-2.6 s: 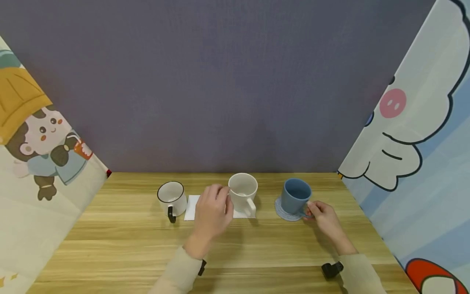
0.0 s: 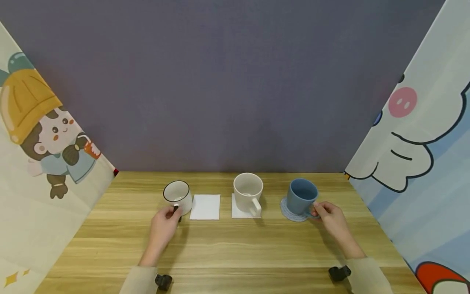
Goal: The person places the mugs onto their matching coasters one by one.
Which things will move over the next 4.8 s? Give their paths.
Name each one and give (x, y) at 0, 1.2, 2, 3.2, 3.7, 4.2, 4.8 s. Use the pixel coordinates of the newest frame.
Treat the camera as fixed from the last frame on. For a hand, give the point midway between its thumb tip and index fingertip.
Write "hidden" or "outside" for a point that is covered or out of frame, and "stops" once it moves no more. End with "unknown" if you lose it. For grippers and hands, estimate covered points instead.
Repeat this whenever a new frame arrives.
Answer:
right hand: (317, 208) (313, 205) (291, 207) (264, 201) (255, 196) (248, 193) (241, 190)

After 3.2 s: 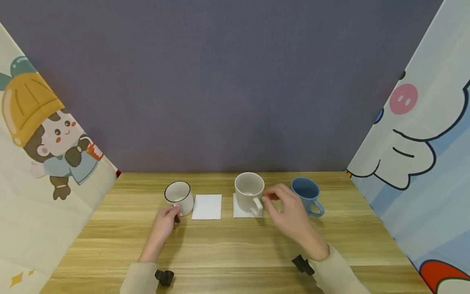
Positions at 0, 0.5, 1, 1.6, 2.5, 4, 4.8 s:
right hand: (265, 199) (256, 195) (249, 192) (242, 190) (230, 192) (217, 203) (222, 207)

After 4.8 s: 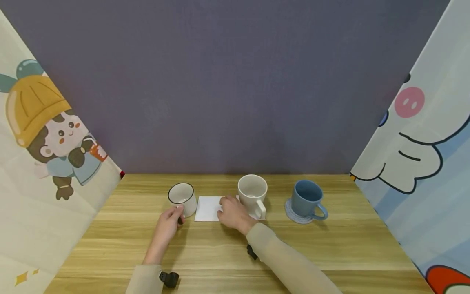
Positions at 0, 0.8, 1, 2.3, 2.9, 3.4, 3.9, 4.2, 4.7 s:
white mug with black rim: (183, 200) (182, 200) (183, 200) (188, 198) (196, 198) (201, 200) (205, 199) stops
left hand: (183, 214) (183, 214) (182, 213) (184, 212) (190, 211) (195, 212) (200, 212) stops

